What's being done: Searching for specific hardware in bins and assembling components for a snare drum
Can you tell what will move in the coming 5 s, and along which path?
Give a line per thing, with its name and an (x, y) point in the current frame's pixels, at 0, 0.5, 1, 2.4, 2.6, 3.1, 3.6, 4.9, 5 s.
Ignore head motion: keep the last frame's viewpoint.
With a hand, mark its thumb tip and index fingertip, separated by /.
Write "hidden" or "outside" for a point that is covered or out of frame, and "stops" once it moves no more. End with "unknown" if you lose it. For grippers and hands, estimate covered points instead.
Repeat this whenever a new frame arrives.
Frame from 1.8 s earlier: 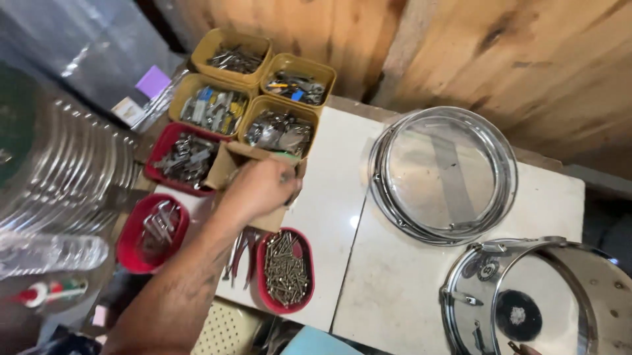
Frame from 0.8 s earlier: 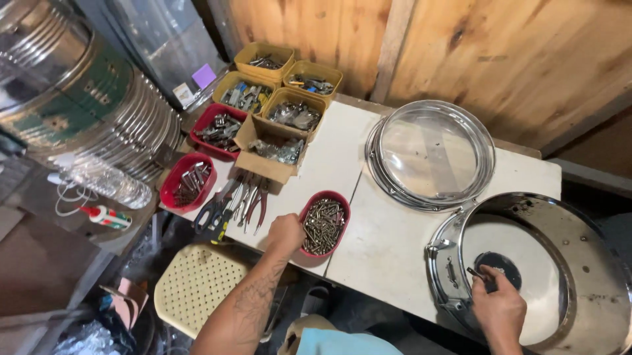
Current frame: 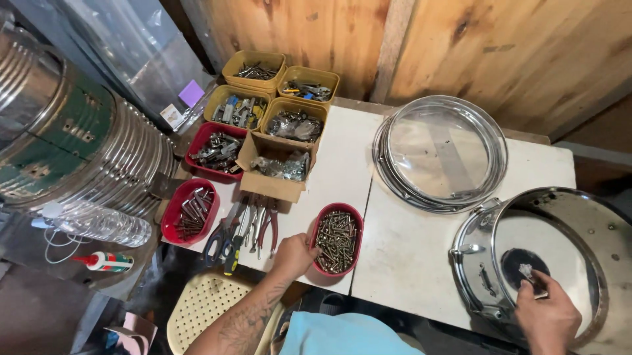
red oval tub of tension rods: (336, 240) (336, 236) (339, 239) (337, 236) (336, 236) (339, 235) (336, 227) (336, 217) (335, 217)
left hand: (321, 250)/(313, 253) (334, 267)/(353, 244) (338, 263)/(352, 237) (342, 266)/(342, 246) (342, 270)/(344, 256) (358, 246)/(355, 225) (326, 262)/(352, 245) (338, 255)/(355, 238) (348, 256)/(352, 233)

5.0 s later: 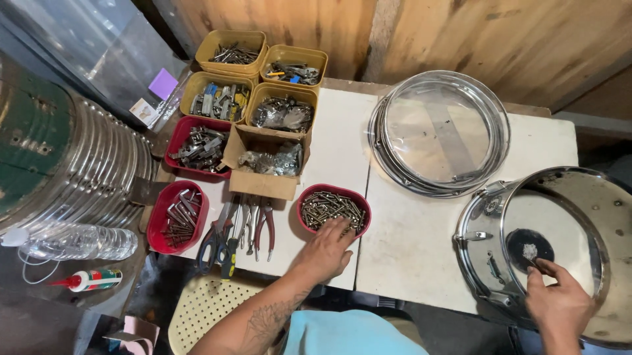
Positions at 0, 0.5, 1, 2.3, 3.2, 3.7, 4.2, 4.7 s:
left hand: (350, 253)/(353, 228) (341, 232)/(342, 213) (351, 250)/(355, 225) (362, 252)/(352, 214) (345, 248)/(340, 212) (316, 238)/(306, 234) (327, 246)/(317, 254) (331, 248)/(317, 250)
right hand: (535, 267)/(537, 264) (534, 266)/(537, 264) (534, 264)/(538, 261) (532, 264)/(535, 261) (534, 264)/(534, 260) (531, 263)/(533, 262) (526, 261)/(534, 254) (511, 252)/(516, 244)

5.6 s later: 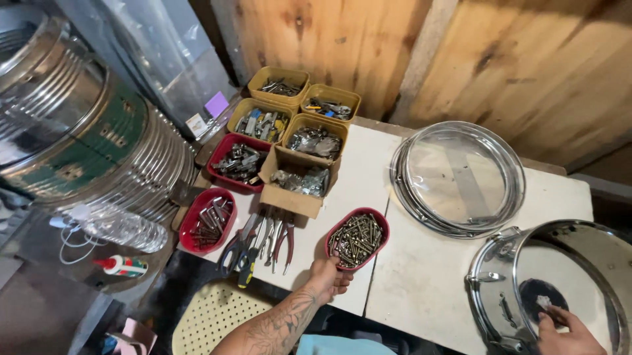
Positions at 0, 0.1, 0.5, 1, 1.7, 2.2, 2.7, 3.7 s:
red oval tub of tension rods: (357, 239) (360, 227) (368, 190) (365, 179) (364, 174) (367, 150) (376, 128) (391, 114)
left hand: (338, 259)/(348, 270) (344, 245)/(355, 257) (360, 211)/(368, 219) (359, 195)/(367, 207) (360, 195)/(362, 200) (363, 167)/(363, 174) (363, 147)/(362, 150) (395, 170)/(387, 160)

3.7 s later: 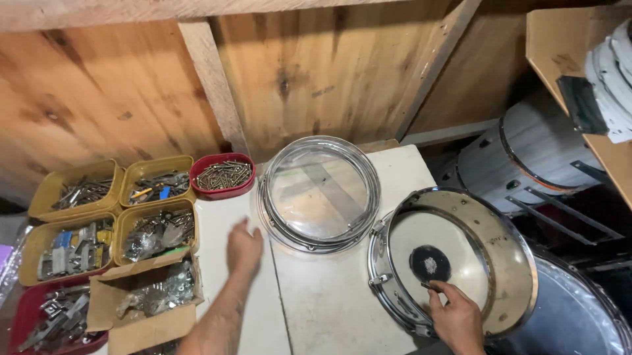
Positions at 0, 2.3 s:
small dark metal drum part: (431, 286) outside
left hand: (256, 229)/(245, 220) outside
right hand: (432, 294)/(431, 284) outside

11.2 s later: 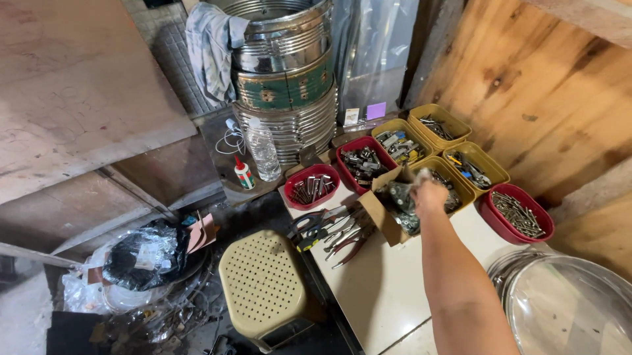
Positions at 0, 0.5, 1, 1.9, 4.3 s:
right hand: (426, 174)/(429, 178) (457, 232)/(457, 228) outside unknown

